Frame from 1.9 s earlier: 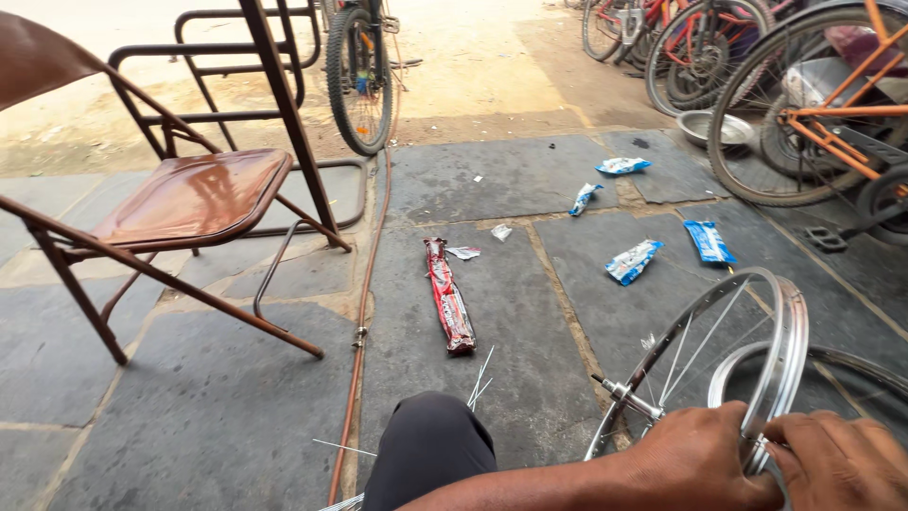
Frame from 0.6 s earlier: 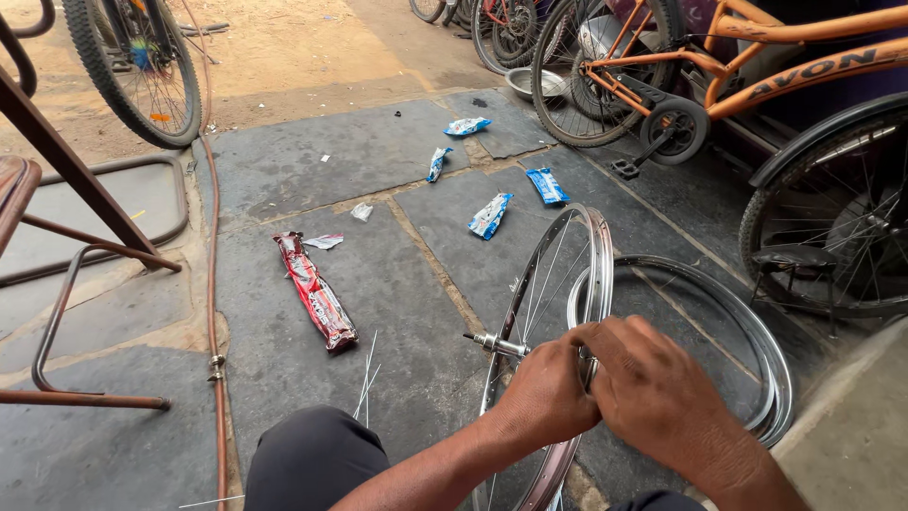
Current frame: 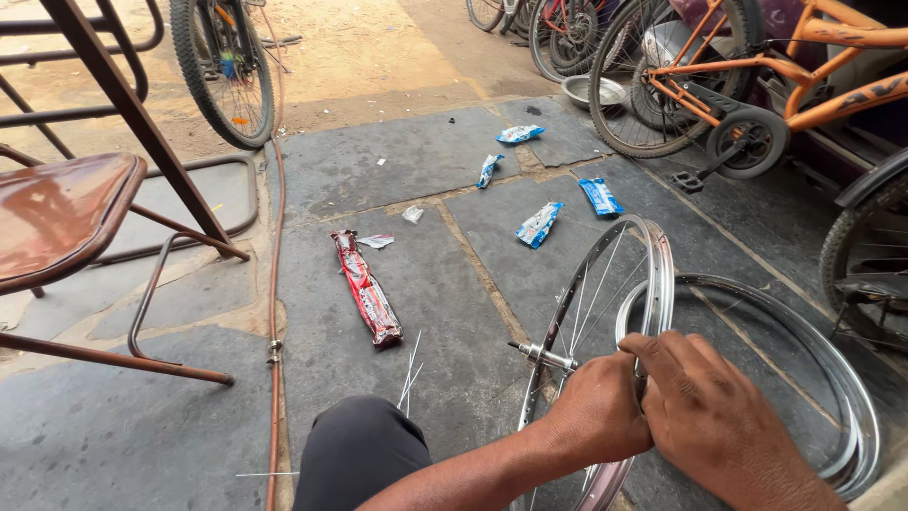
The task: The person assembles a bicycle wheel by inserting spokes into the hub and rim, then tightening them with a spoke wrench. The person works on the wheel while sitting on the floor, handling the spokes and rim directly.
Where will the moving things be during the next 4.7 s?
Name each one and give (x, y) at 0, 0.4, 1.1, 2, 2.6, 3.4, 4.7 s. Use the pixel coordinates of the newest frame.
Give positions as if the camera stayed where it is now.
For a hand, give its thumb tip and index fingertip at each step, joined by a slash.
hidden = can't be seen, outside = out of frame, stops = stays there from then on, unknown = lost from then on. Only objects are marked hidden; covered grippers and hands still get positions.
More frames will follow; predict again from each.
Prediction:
chrome bicycle wheel with hub and spokes: (589, 366) (595, 344) (573, 313) (564, 329) (553, 330) (559, 332) (592, 324)
left hand: (660, 412)/(633, 382) (656, 389)/(631, 380) (632, 356)/(606, 326) (574, 334)/(569, 314) (569, 331)/(567, 306) (580, 339)/(575, 312) (605, 375)/(600, 342)
right hand: (643, 379)/(628, 332) (659, 352)/(651, 325) (564, 333)/(562, 341) (546, 429)/(531, 434) (547, 417)/(532, 429) (528, 413)/(508, 427) (652, 419)/(642, 430)

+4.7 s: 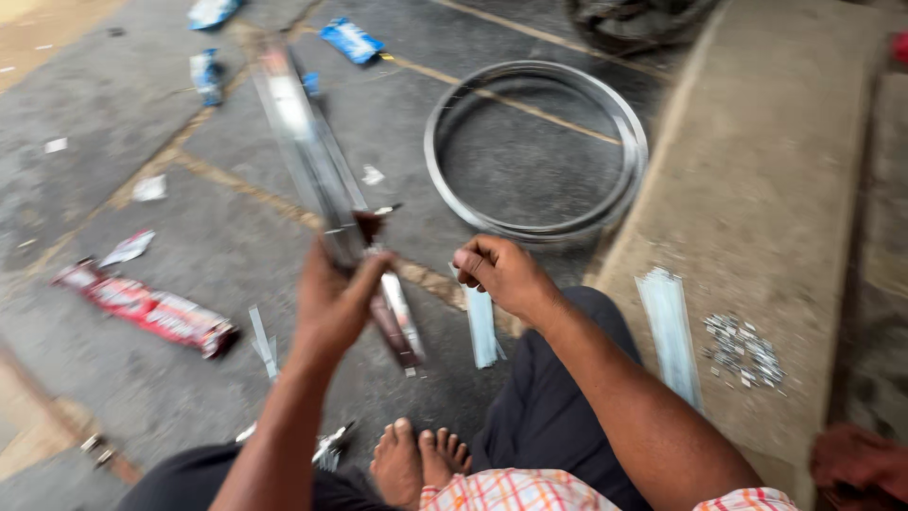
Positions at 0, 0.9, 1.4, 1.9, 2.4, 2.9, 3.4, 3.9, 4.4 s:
chrome bicycle wheel with hub and spokes: (340, 213) (383, 236) (394, 260) (345, 291) (352, 288) (357, 289) (363, 287) (351, 294) (370, 284)
small silver spoke nipple: hidden hidden (424, 216) (328, 235) (332, 232) hidden hidden hidden hidden
left hand: (384, 255)/(364, 224) (377, 238)/(367, 230) (425, 237)/(404, 217) (387, 276)/(365, 238) (396, 276)/(371, 228) (417, 268)/(392, 239) (428, 265)/(388, 241) (422, 261)/(388, 234) (418, 276)/(388, 258)
right hand: (458, 255)/(459, 268) (711, 284)/(709, 280) (445, 226)/(442, 205) (348, 238)/(338, 222) (348, 238)/(337, 220) (340, 240)/(344, 204) (372, 243)/(326, 209) (356, 243)/(299, 211) (362, 240)/(343, 203)

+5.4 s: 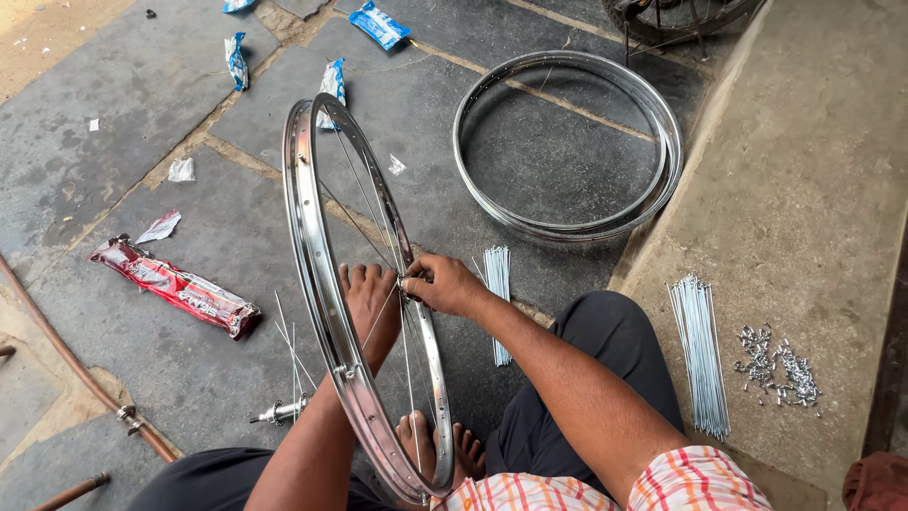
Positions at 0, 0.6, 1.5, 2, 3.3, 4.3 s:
chrome bicycle wheel with hub and spokes: (372, 298) (382, 302) (388, 321) (367, 278) (370, 315) (377, 330)
left hand: (393, 284)/(391, 273) (400, 282)/(403, 284) (389, 356)/(394, 357) (372, 269)/(367, 270) (374, 318)/(374, 318) (347, 298)/(361, 268)
right hand: (403, 284)/(410, 276) (344, 213)/(363, 252) (330, 193)/(359, 253) (437, 424)/(433, 402) (406, 304)/(390, 280) (414, 332)/(416, 326)

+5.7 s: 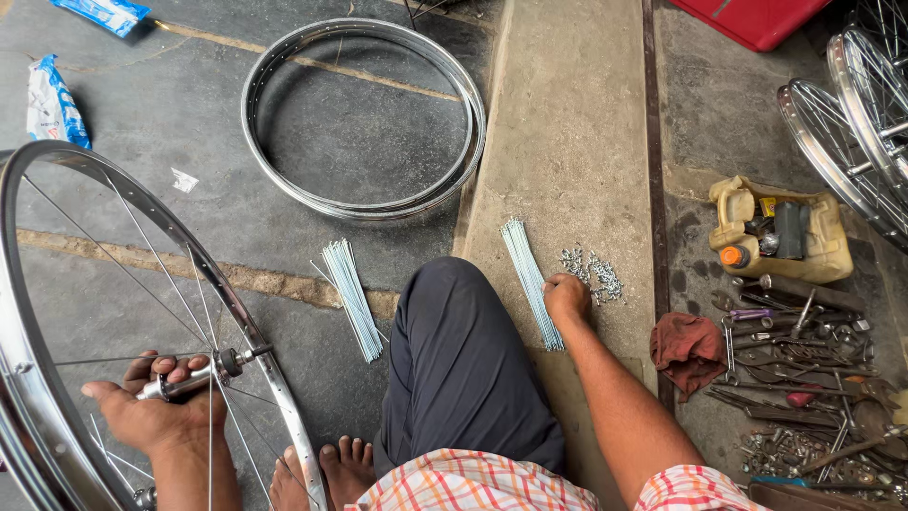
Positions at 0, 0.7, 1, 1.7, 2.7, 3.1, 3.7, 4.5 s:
chrome bicycle wheel with hub and spokes: (163, 372) (166, 373) (162, 373) (156, 368) (158, 368) (196, 369) (308, 331) (283, 346)
single metal spoke: hidden hidden (548, 246) (565, 239) (536, 235) hidden hidden (445, 282)
left hand: (80, 404)/(146, 365) (81, 400)/(145, 364) (81, 399)/(146, 365) (80, 401)/(146, 366) (82, 395)/(145, 361) (80, 381)/(163, 354) (156, 246)/(222, 259) (327, 234)/(339, 267)
right hand: (543, 285)/(545, 284) (553, 280)/(556, 280) (553, 274)/(560, 278) (559, 245)/(560, 239) (532, 236)/(534, 231) (292, 187)/(272, 178) (441, 208)/(447, 139) (387, 311)/(386, 296)

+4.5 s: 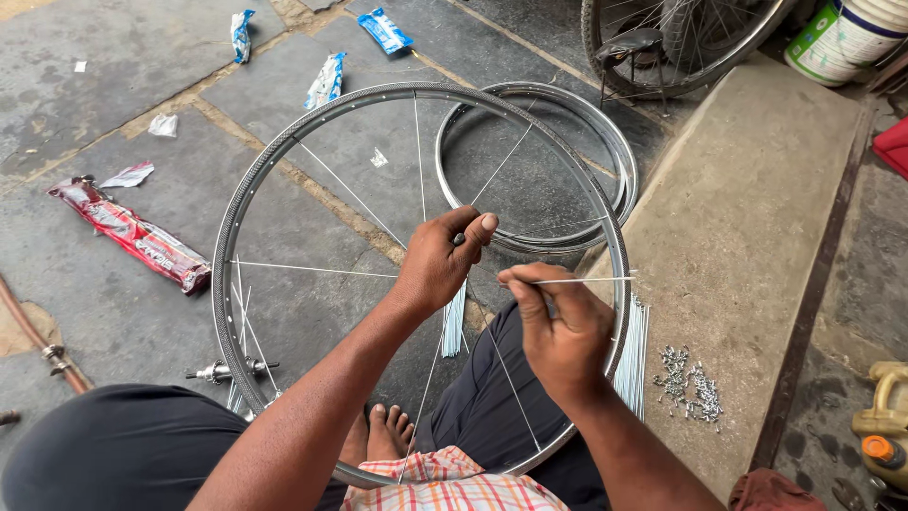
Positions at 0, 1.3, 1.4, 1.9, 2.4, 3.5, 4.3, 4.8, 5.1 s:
chrome bicycle wheel with hub and spokes: (421, 281) (402, 255) (409, 230) (350, 267) (334, 252) (363, 282) (379, 278) stops
left hand: (494, 214)/(482, 247) (363, 195)/(391, 219) (315, 189)/(357, 206) (297, 231)/(330, 227) (321, 218)/(329, 214) (309, 248)/(352, 255) (312, 263)/(345, 264) stops
right hand: (516, 282)/(520, 271) (578, 231)/(576, 229) (561, 240)/(564, 229) (381, 304)/(386, 312) (372, 284)/(377, 280) (355, 325)/(361, 326) (336, 317)/(333, 298) (336, 321)/(336, 321) (365, 331)/(337, 332)

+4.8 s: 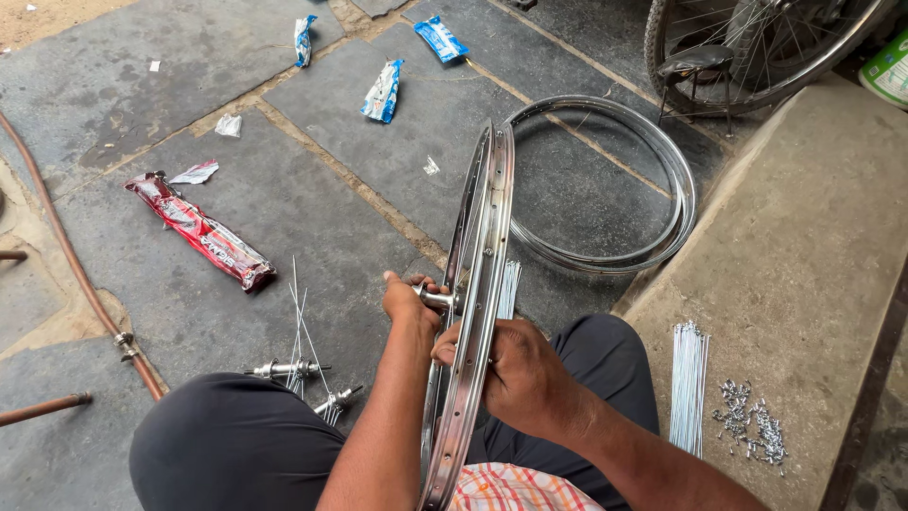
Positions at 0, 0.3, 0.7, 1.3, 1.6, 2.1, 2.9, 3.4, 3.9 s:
chrome bicycle wheel with hub and spokes: (468, 305) (463, 305) (461, 307) (462, 309) (461, 307) (458, 266) (504, 253) (495, 258) (471, 260)
small silver spoke nipple: hidden hidden hidden hidden hidden hidden hidden (596, 267) (507, 248)
left hand: (385, 275)/(417, 278) (385, 277)/(418, 279) (387, 277)/(420, 280) (385, 270)/(420, 276) (419, 239)/(363, 253) (422, 350)/(408, 317) (484, 290)/(478, 255) (512, 284)/(514, 241) (511, 298)/(513, 257)
right hand: (444, 354)/(442, 354) (470, 365)/(441, 364) (469, 367)/(446, 365) (458, 356)/(468, 340) (460, 358)/(455, 354) (529, 365)/(535, 341) (721, 422)/(730, 424) (613, 281)/(610, 265) (513, 245)/(516, 238)

